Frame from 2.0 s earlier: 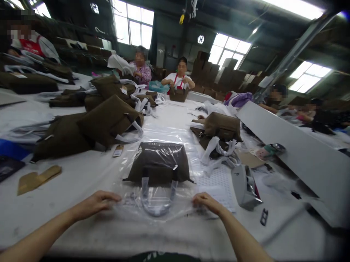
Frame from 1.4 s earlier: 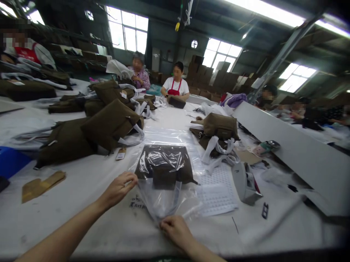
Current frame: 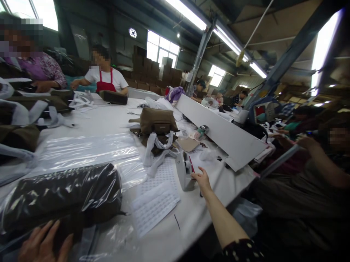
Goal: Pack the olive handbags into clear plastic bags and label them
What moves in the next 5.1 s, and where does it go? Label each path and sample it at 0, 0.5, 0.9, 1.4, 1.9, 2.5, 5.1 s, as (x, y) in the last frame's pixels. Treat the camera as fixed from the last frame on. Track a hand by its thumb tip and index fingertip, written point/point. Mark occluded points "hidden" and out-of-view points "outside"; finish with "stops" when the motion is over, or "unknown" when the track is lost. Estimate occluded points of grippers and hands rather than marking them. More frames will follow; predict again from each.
olive handbag: hidden (58, 210) (59, 208) (63, 207) (67, 201) (55, 230) (58, 230)
clear plastic bag: hidden (50, 232) (44, 244) (49, 238) (55, 232) outside (37, 252)
right hand: (195, 174)/(198, 170) (192, 195)/(196, 198) (38, 251)/(55, 234) (124, 207)/(106, 214) (105, 229)/(102, 233) (69, 261)/outside (72, 204)/(85, 183)

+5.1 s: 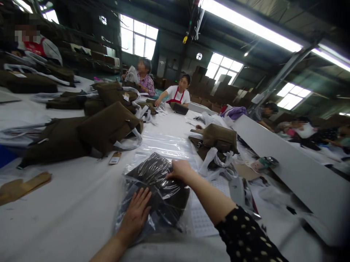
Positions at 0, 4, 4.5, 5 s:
olive handbag: (108, 127) (151, 181) (175, 186) (151, 234)
left hand: (147, 208)/(149, 194) (152, 124)/(148, 132) (191, 182)/(192, 170) unknown
right hand: (169, 178)/(174, 167) (191, 203)/(201, 189) (212, 199)/(197, 177) (190, 219)/(189, 200)

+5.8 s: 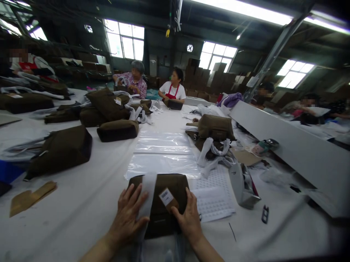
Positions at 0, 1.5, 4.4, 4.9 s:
olive handbag: (157, 204) (159, 192) hidden (158, 194)
clear plastic bag: (163, 167) (163, 162) hidden (158, 186)
left hand: (145, 215)/(143, 193) (148, 162)/(147, 162) unknown
right hand: (177, 209)/(185, 192) (181, 165)/(179, 160) unknown

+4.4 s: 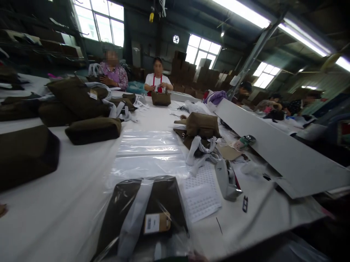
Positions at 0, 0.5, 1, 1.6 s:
olive handbag: hidden (145, 219) (134, 249) (124, 204)
clear plastic bag: hidden (145, 205) (137, 200) (128, 181)

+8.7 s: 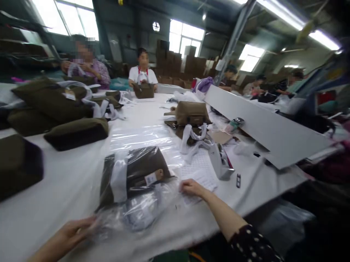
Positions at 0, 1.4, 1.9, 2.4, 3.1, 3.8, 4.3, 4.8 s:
olive handbag: (134, 176) (130, 180) (129, 179) (131, 175) (122, 172) (132, 166) stops
clear plastic bag: (136, 191) (126, 190) (124, 186) (130, 174) (135, 178) (159, 167) (175, 159) (175, 159)
left hand: (95, 229)/(103, 223) (147, 224)/(150, 221) (151, 233)/(154, 225) (150, 208)/(158, 203) (153, 172)/(152, 158) (175, 172)/(174, 166) (189, 185)/(185, 178) (204, 174)/(199, 170)
right hand: (183, 189)/(180, 192) (150, 185)/(144, 178) (149, 173)/(149, 172) (150, 162)/(151, 156) (203, 223)/(203, 207) (188, 206)/(186, 196) (207, 191)/(204, 187) (216, 180)/(214, 177)

